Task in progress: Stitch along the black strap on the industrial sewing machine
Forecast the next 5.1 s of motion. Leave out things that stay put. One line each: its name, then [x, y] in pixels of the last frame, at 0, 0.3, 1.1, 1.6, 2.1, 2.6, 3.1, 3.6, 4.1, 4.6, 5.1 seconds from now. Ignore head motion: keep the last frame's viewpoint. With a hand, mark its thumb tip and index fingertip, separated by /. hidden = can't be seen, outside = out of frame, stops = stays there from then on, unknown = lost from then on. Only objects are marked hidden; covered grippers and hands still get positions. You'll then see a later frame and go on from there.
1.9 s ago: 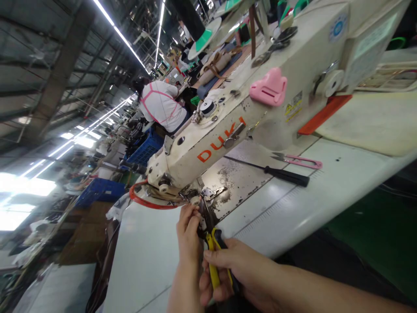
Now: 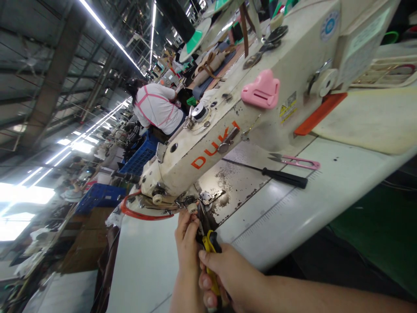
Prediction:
yellow and black needle-nose pliers: [210, 243] [208, 245] [212, 252] [211, 252] [211, 249] [211, 245] [210, 245] [209, 246] [211, 245] [214, 242] [213, 249]
right hand: [201, 251]/[200, 261] [195, 253]/[196, 262] [195, 273]/[197, 272] [194, 277]/[194, 268] [197, 278]/[201, 280] [195, 271]/[195, 274] [194, 269]/[192, 275] [193, 261]/[197, 277] [197, 251]/[200, 267] [207, 244]/[208, 263] [202, 258]/[199, 275]

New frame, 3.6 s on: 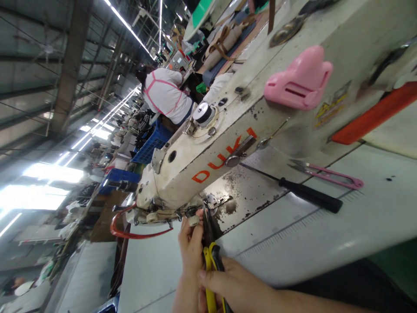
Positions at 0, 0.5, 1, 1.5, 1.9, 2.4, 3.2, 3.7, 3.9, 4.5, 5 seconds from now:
yellow and black needle-nose pliers: [212, 256] [214, 255] [217, 254] [215, 260] [216, 262] [216, 260] [227, 277] [254, 258] [247, 256] [218, 259] [208, 261]
left hand: [201, 218]/[203, 213] [202, 217]/[203, 211] [203, 216]/[205, 212] [199, 217]/[202, 209] [200, 219]/[201, 206] [200, 218]/[204, 207] [157, 236]/[177, 244] [144, 253]/[157, 257] [148, 288]/[163, 310] unknown
right hand: [193, 273]/[197, 289] [199, 259]/[201, 278] [210, 253]/[209, 278] [204, 268]/[199, 287] [207, 271]/[200, 289] [206, 270]/[200, 289] [206, 286]/[226, 294] [235, 266]/[260, 273] [231, 263]/[256, 270] [216, 283]/[230, 278] [210, 302]/[225, 311]

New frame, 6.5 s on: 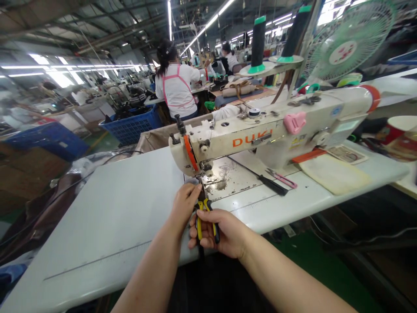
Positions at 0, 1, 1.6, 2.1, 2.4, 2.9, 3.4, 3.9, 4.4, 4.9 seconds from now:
yellow and black needle-nose pliers: [205, 210] [203, 209] [202, 209] [203, 212] [204, 213] [209, 219] [209, 219] [204, 218] [203, 215] [207, 213]
left hand: [201, 184]/[195, 198] [203, 186]/[195, 199] [205, 186]/[195, 198] [202, 188]/[195, 200] [202, 189]/[195, 202] [198, 190]/[200, 180] [199, 189]/[200, 181] [199, 190]/[199, 187] [197, 189]/[195, 183] [198, 185]/[193, 183]
right hand: [195, 210]/[191, 222] [191, 207]/[193, 220] [191, 207]/[192, 221] [193, 212]/[187, 226] [194, 213]/[188, 227] [198, 217]/[193, 234] [198, 219]/[192, 235] [191, 218]/[187, 233] [188, 215]/[186, 232] [198, 215]/[194, 234]

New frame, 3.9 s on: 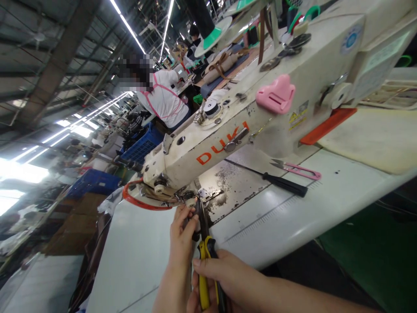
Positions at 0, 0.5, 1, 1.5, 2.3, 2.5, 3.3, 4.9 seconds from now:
yellow and black needle-nose pliers: [207, 250] [205, 246] [207, 246] [209, 244] [209, 245] [209, 246] [204, 240] [200, 243]
left hand: [197, 213]/[198, 208] [194, 212]/[193, 203] [196, 206]/[193, 202] [195, 200]/[193, 204] [196, 199]/[196, 206] [195, 201]/[196, 204] [189, 209]/[192, 210] [188, 207]/[193, 207]
right hand: [190, 256]/[190, 277] [184, 256]/[187, 276] [190, 259]/[196, 279] [196, 256]/[197, 280] [195, 257]/[198, 276] [193, 260]/[197, 277] [196, 263]/[190, 269] [189, 248]/[186, 263]

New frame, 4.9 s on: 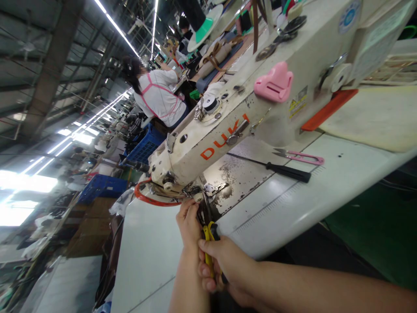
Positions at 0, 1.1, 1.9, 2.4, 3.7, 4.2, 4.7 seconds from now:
right hand: [200, 240]/[199, 253] [201, 242]/[198, 262] [204, 237]/[203, 255] [208, 231]/[210, 252] [207, 244]/[203, 266] [207, 246]/[202, 262] [203, 247]/[199, 260]

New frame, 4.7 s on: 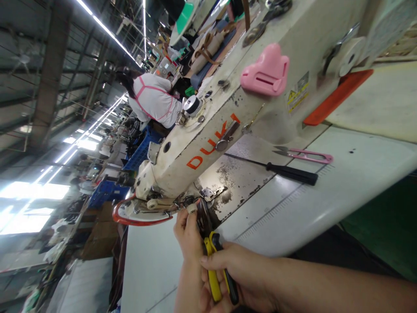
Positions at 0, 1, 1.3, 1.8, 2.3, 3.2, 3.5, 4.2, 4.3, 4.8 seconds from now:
right hand: [202, 258]/[198, 275] [204, 247]/[200, 268] [203, 247]/[201, 268] [201, 245]/[198, 268] [207, 249]/[202, 276] [204, 251]/[202, 282] [207, 252]/[201, 281] [205, 251]/[199, 280] [205, 250]/[198, 278] [205, 245]/[204, 269]

